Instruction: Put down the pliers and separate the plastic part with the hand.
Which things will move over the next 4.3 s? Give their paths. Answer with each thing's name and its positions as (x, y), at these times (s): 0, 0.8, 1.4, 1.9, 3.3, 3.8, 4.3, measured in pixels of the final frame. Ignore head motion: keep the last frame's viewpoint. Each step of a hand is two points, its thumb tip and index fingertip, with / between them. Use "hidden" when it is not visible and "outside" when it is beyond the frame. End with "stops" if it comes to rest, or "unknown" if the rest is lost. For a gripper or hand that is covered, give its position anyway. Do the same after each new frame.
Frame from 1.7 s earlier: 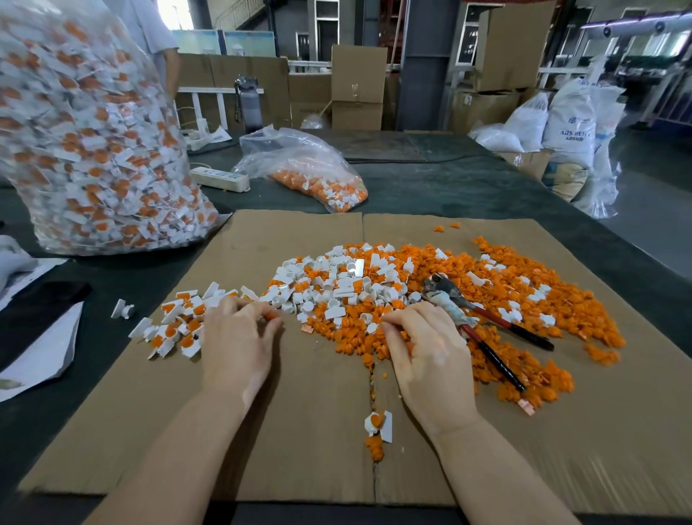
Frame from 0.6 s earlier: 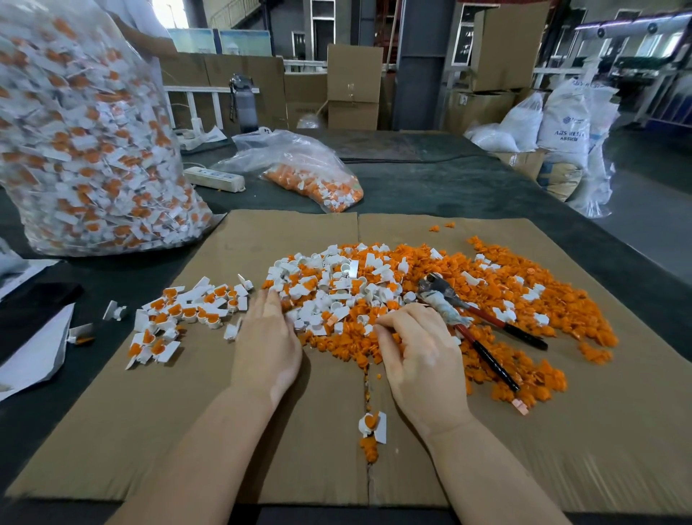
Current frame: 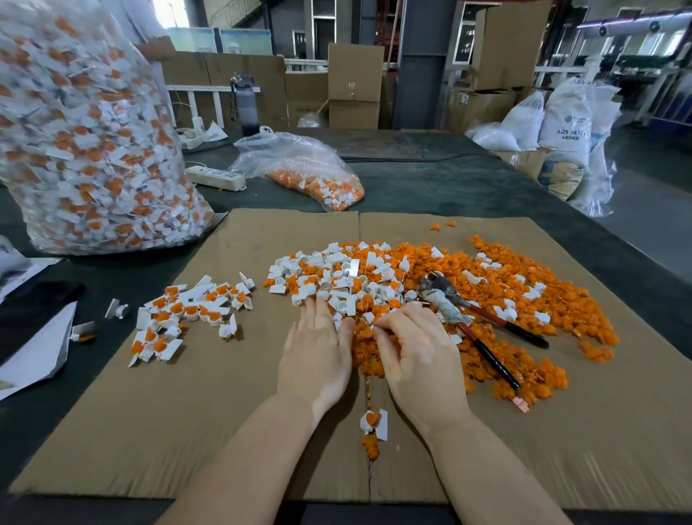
left hand: (344, 310)/(318, 283) (343, 331)/(344, 321) (323, 333)/(340, 324) (373, 337)/(380, 324) (363, 329)/(376, 323) (349, 292)/(355, 284) (326, 293)/(336, 292)
right hand: (382, 327)/(381, 329) (379, 342)/(376, 342) (365, 352)/(366, 349) (371, 333)/(367, 334) (373, 328)/(368, 320) (402, 311)/(397, 297) (396, 315)/(393, 311)

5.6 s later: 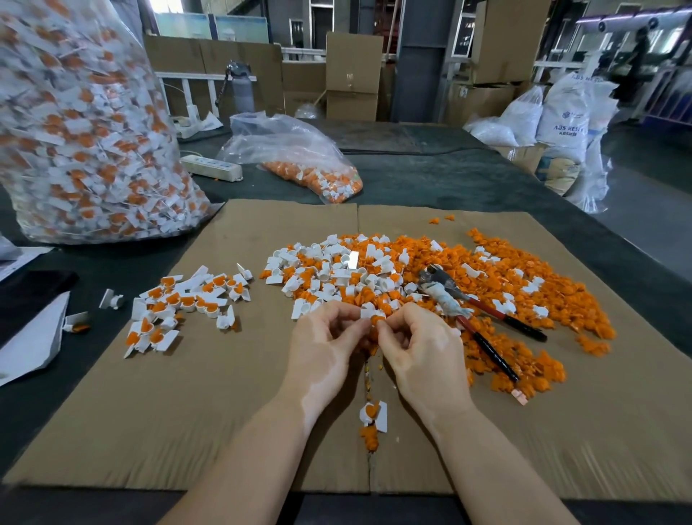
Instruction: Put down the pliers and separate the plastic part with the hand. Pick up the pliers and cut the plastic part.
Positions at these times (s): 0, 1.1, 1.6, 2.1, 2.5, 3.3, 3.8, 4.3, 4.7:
pliers with red and black handles: (465, 311) (465, 311) (462, 308) (419, 302) (399, 315) (430, 310) (460, 313) (467, 312) (467, 312)
small white and orange plastic part: (369, 318) (363, 315) (360, 306) (351, 282) (345, 279) (340, 293) (354, 318) (284, 299) hidden
left hand: (369, 319)/(370, 315) (367, 315)/(368, 302) (364, 307)/(363, 296) (357, 282)/(356, 277) (347, 283)/(346, 280) (339, 293)/(342, 284) (348, 311)/(356, 303) (281, 290)/(287, 285) (290, 298)/(295, 293)
right hand: (377, 321)/(385, 334) (372, 323)/(366, 304) (454, 324)/(475, 312) (405, 303)/(417, 326) (391, 320)/(406, 348) (410, 312)/(433, 308) (438, 313)/(473, 289) (374, 340)/(373, 336) (370, 355)/(375, 347)

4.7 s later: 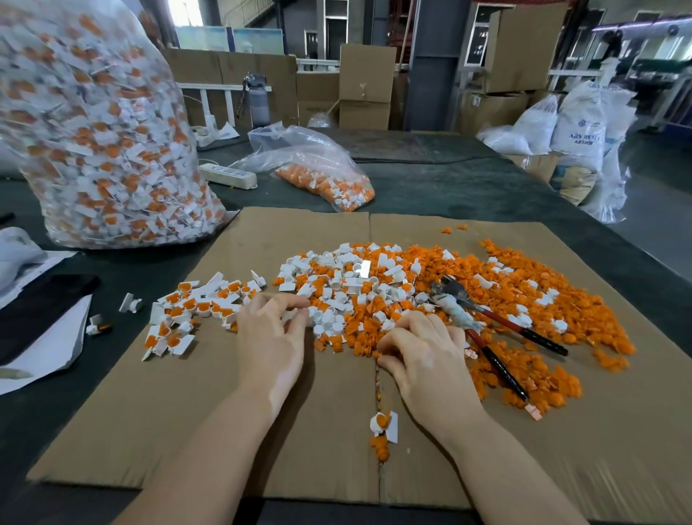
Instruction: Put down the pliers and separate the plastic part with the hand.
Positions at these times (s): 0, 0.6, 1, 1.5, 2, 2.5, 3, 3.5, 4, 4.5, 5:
small white and orange plastic part: hidden hidden hidden hidden hidden hidden hidden (293, 310) (383, 326) (386, 330) (376, 331)
left hand: (302, 305)/(308, 301) (306, 311)/(311, 305) (351, 339)/(345, 330) (382, 327)/(390, 336) (344, 322)/(338, 305) (280, 306)/(281, 296) (313, 311)/(304, 312) (298, 304)/(291, 306) (379, 320)/(381, 316) (382, 328)/(390, 331) (376, 329)/(384, 316)
right hand: (381, 364)/(386, 356) (369, 390)/(365, 394) (378, 370)/(379, 381) (380, 344)/(373, 330) (396, 332)/(390, 315) (398, 333)/(392, 318) (397, 335)/(396, 315) (401, 331)/(397, 321) (392, 332)/(398, 338) (388, 336)/(395, 346) (385, 339)/(381, 315)

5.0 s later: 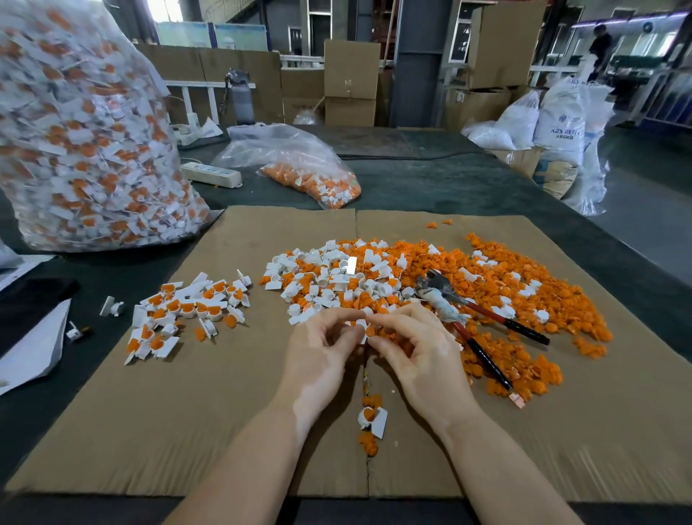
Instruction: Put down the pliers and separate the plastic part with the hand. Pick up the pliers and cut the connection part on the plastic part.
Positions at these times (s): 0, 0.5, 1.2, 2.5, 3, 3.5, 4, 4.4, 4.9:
pliers with red and black handles: (464, 316) (464, 316) (456, 311) (399, 322) (457, 315) (464, 318) stops
small white and orange plastic part: (362, 327) (364, 325) (358, 316) (343, 292) (358, 310) (364, 319) (368, 325) (369, 328) (370, 331)
left hand: (362, 325)/(370, 311) (371, 322)/(372, 312) (360, 312)/(360, 301) (343, 291)/(342, 283) (353, 306)/(356, 298) (359, 312)/(368, 310) (359, 313)/(369, 311) (359, 315)/(370, 309) (378, 333)/(383, 305)
right hand: (371, 334)/(367, 311) (371, 336)/(366, 319) (450, 317)/(477, 307) (383, 322)/(405, 336) (438, 318)/(477, 303) (371, 334)/(367, 324) (382, 325)/(382, 316) (381, 333)/(376, 326) (379, 331)/(380, 330)

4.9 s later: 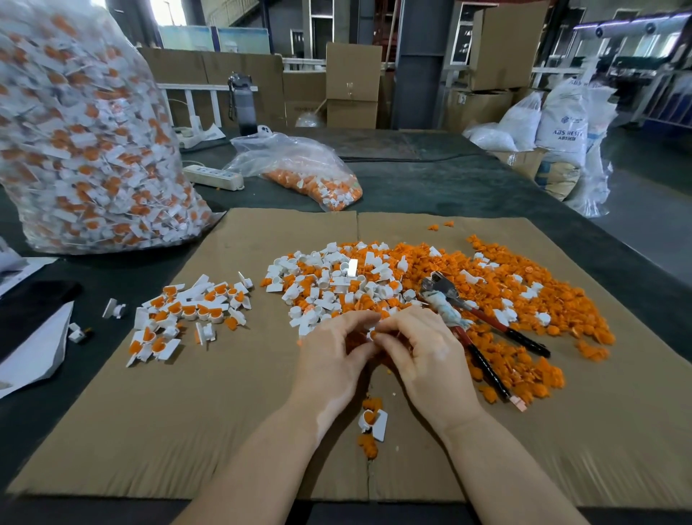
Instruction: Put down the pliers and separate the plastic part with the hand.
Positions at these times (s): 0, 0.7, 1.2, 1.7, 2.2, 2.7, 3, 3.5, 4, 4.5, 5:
small white and orange plastic part: hidden hidden hidden hidden hidden (319, 315) (365, 331) (375, 324) (365, 318) stops
left hand: (379, 336)/(383, 307) (378, 337)/(379, 309) (251, 301)/(245, 297) (312, 331)/(303, 331) (303, 326)/(319, 311) (325, 318)/(321, 311) (369, 333)/(365, 321) (370, 318)/(378, 315) (363, 319)/(365, 296) (365, 323)/(365, 317) (364, 324)/(367, 321)
right hand: (380, 334)/(380, 333) (382, 338)/(375, 335) (379, 334)/(379, 332) (356, 358)/(348, 346) (367, 355)/(351, 341) (367, 349)/(365, 350) (380, 337)/(379, 337) (394, 321)/(389, 317) (393, 319)/(389, 315) (380, 327)/(387, 334) (373, 332)/(381, 340)

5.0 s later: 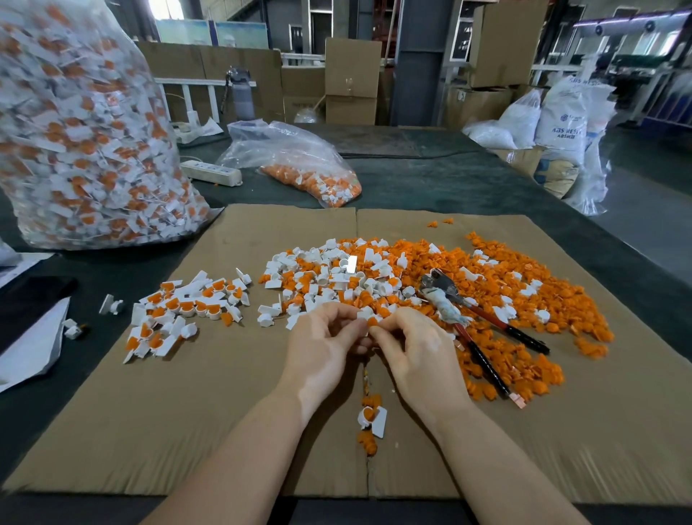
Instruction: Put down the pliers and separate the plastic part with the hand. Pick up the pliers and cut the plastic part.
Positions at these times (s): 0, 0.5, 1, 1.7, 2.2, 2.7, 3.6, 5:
pliers with red and black handles: (464, 318) (464, 318) (464, 318) (464, 318) (464, 318) (460, 308) (401, 312) (460, 316)
small white and orange plastic part: (368, 318) (365, 320) (367, 319) (368, 321) (364, 317) (362, 314) (352, 280) (365, 322)
left hand: (363, 320)/(367, 317) (361, 319)/(366, 315) (366, 321)/(369, 317) (368, 321)/(366, 318) (362, 320)/(361, 315) (359, 313)/(360, 311) (351, 279)/(351, 280) (378, 331)/(378, 301)
right hand: (372, 329)/(380, 337) (373, 326)/(367, 309) (373, 325)/(364, 302) (370, 330)/(368, 315) (423, 305)/(436, 286) (451, 307)/(483, 300) (384, 309)/(398, 333) (378, 322)/(373, 317)

